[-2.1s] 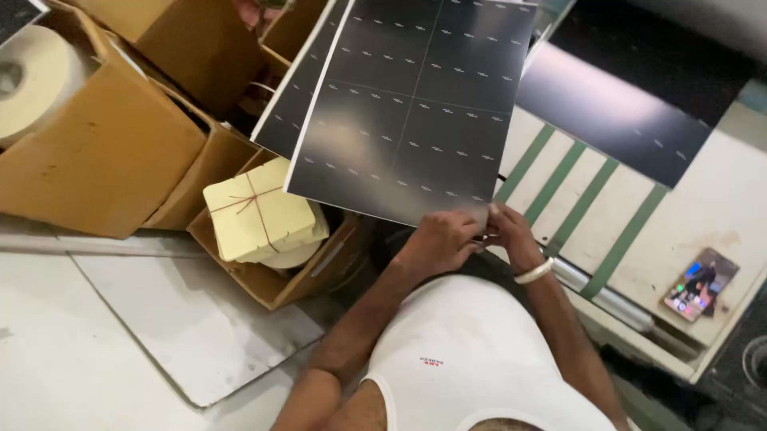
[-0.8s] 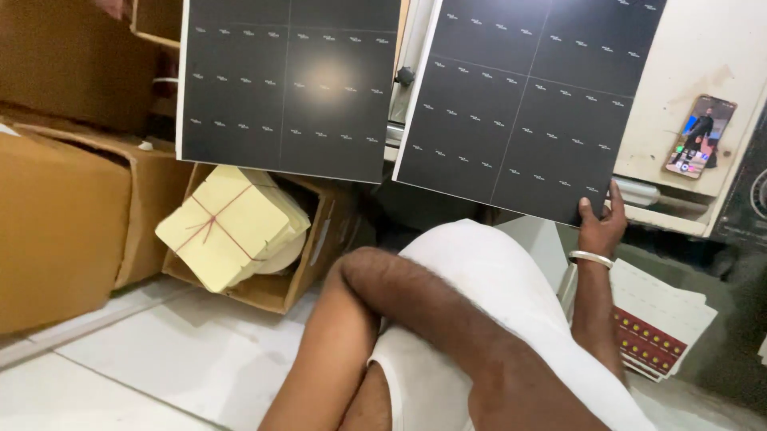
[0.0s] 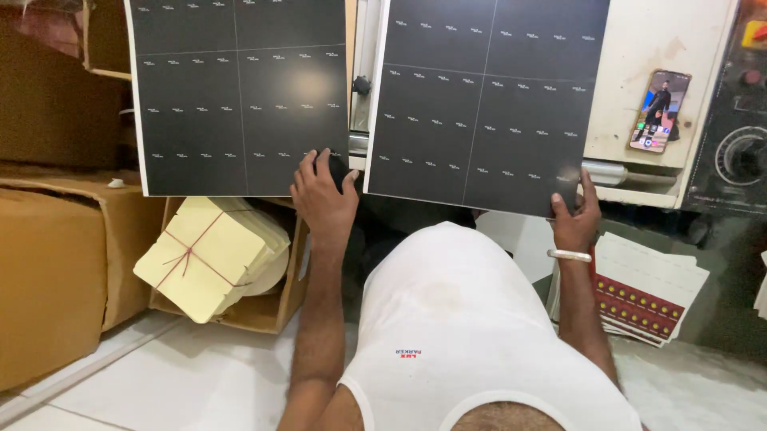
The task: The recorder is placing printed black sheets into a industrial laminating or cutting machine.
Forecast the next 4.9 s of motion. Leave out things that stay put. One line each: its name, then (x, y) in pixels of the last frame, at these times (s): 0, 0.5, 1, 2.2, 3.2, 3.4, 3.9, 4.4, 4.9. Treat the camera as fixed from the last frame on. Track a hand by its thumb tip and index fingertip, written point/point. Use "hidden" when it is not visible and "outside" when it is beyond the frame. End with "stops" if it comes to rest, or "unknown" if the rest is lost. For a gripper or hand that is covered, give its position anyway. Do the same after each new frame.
printed black sheet: (484, 77) (488, 59) (488, 50) (488, 50) hidden hidden hidden hidden hidden
printed black sheet: (240, 74) (240, 74) (240, 74) (248, 57) (477, 66) (494, 63) stops
left hand: (353, 172)/(324, 151) (345, 175)/(331, 158) (348, 186)/(329, 156) (316, 175)/(316, 159) (351, 174)/(321, 150) (357, 178)/(319, 150) (344, 174)/(326, 152) (347, 186)/(325, 154) (345, 183)/(324, 152)
right hand: (553, 198)/(583, 167) (558, 152)/(587, 127) (471, 186)/(471, 191) (463, 186)/(465, 195) (559, 180)/(578, 153) (553, 186)/(576, 163) (555, 177)/(578, 157) (557, 173)/(576, 155) (552, 178)/(578, 155)

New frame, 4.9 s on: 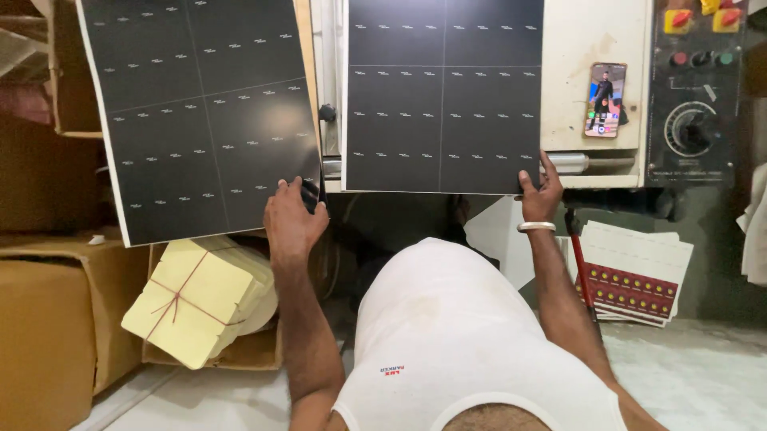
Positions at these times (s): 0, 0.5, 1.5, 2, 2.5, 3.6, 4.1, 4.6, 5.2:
printed black sheet: (443, 72) (441, 104) (432, 61) (436, 39) (436, 39) (436, 39) (436, 39) hidden hidden
printed black sheet: (204, 98) (203, 106) (196, 101) (195, 105) (200, 105) (204, 105) (203, 116) (243, 122) (433, 107)
left hand: (320, 205)/(295, 178) (320, 205)/(295, 177) (304, 209)/(280, 181) (300, 210)/(277, 184) (309, 210)/(286, 182) (315, 206)/(292, 181) (315, 211)/(290, 182) (370, 183)/(371, 181) (330, 196)/(293, 177)
right hand: (522, 174)/(543, 149) (523, 209)/(543, 184) (494, 191)/(495, 201) (473, 192)/(476, 202) (482, 181)/(484, 198) (490, 168)/(491, 189) (489, 167)/(489, 186) (418, 172)/(404, 172) (527, 187)/(541, 157)

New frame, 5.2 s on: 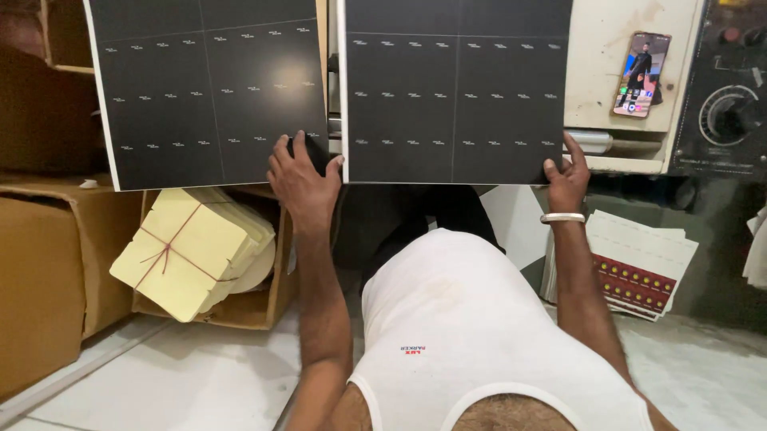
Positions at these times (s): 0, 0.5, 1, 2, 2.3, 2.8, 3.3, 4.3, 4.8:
printed black sheet: (457, 66) (451, 76) (441, 96) (449, 65) stops
printed black sheet: (211, 69) (210, 76) (208, 85) (210, 87) (212, 77) (213, 72) (213, 68) (208, 78) (206, 87)
left hand: (337, 157)/(298, 133) (317, 157)/(303, 139) (326, 172)/(303, 142) (328, 174)/(305, 147) stops
right hand: (544, 165)/(563, 133) (542, 167)/(564, 144) (533, 204)/(552, 180) (587, 145)/(574, 155) (590, 141)/(579, 158) (584, 140)/(573, 158) stops

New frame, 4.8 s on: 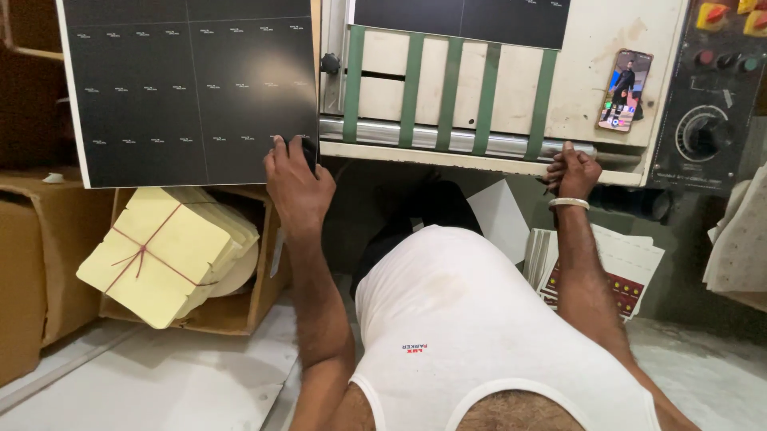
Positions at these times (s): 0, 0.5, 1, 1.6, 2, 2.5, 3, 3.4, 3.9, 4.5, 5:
printed black sheet: (194, 66) (169, 101) (290, 108) (445, 46) (438, 51) (406, 92) (418, 72) (428, 27) stops
printed black sheet: hidden (180, 64) (180, 64) (180, 64) (180, 64) (176, 75) (179, 68) (169, 41) (170, 42) (169, 43) (162, 42)
left hand: (318, 166)/(297, 137) (240, 126)/(233, 121) (415, 189)/(413, 174) (321, 162)/(293, 135) (316, 161)/(295, 135) (317, 166)/(292, 138) (318, 167)/(295, 142) (318, 171)/(293, 146) (310, 178)/(290, 153) (313, 178)/(296, 154) (315, 184)/(298, 154)
right hand: (569, 141)/(561, 158) (538, 131)/(531, 142) (458, 142)/(459, 119) (537, 171)/(553, 149) (526, 174)/(548, 149) (526, 196)/(549, 170) (534, 148)/(555, 127) (540, 156)/(534, 165) (503, 163)/(501, 175) (506, 156)/(505, 168) (508, 150)/(505, 161)

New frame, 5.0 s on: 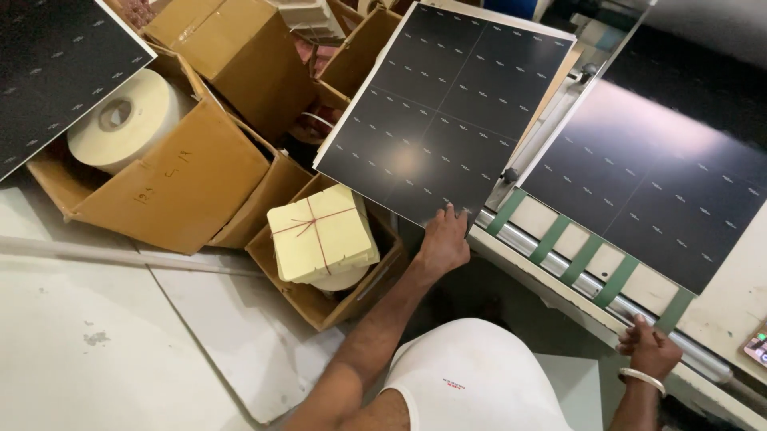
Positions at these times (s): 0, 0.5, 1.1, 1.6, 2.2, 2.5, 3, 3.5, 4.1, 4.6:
printed black sheet: (437, 111) (446, 107) (452, 104) (504, 117) (668, 200) (672, 215) (700, 218) (711, 229) (733, 213) outside
left hand: (459, 243)/(460, 215) (452, 232)/(454, 211) (444, 238)/(450, 206) (502, 244)/(510, 236) (472, 229)/(459, 203) (475, 240)/(461, 203) (464, 224)/(466, 208) (467, 236)/(466, 204) (468, 237)/(466, 205) (463, 242)/(466, 208)
right hand: (640, 319)/(632, 327) (626, 317)/(621, 326) (628, 319)/(620, 327) (574, 277)/(553, 272) (656, 341)/(691, 327) (646, 354)/(680, 343) (663, 364)/(694, 357) (644, 378)/(683, 370) (668, 330)/(705, 325) (601, 306)/(596, 312)

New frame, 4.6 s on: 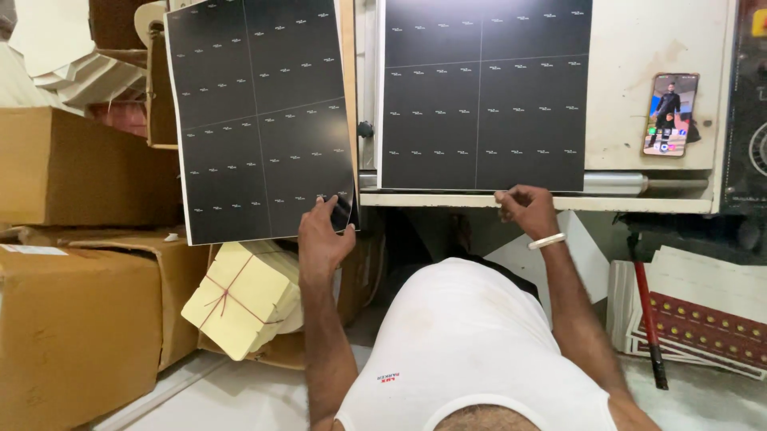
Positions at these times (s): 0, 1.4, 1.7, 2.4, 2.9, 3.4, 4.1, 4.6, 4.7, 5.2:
printed black sheet: (256, 115) (258, 116) (258, 117) (251, 96) (348, 131) (488, 94) (480, 96) (480, 99) (477, 106) (476, 94)
printed black sheet: hidden hidden hidden (329, 159) (329, 159) (329, 159) (254, 114) stops
left hand: (349, 227)/(332, 196) (347, 227)/(331, 196) (347, 228)/(330, 197) (280, 197)/(277, 192) (436, 232)/(431, 219) (366, 206)/(329, 186) (351, 212)/(329, 189) stops
right hand: (501, 193)/(502, 200) (491, 187)/(499, 203) (491, 188)/(499, 204) (486, 191)/(485, 190) (472, 195)/(473, 176) (570, 201)/(588, 177) (562, 198)/(585, 177) (561, 210)/(587, 184) (561, 218)/(585, 190) (564, 201)/(590, 168)

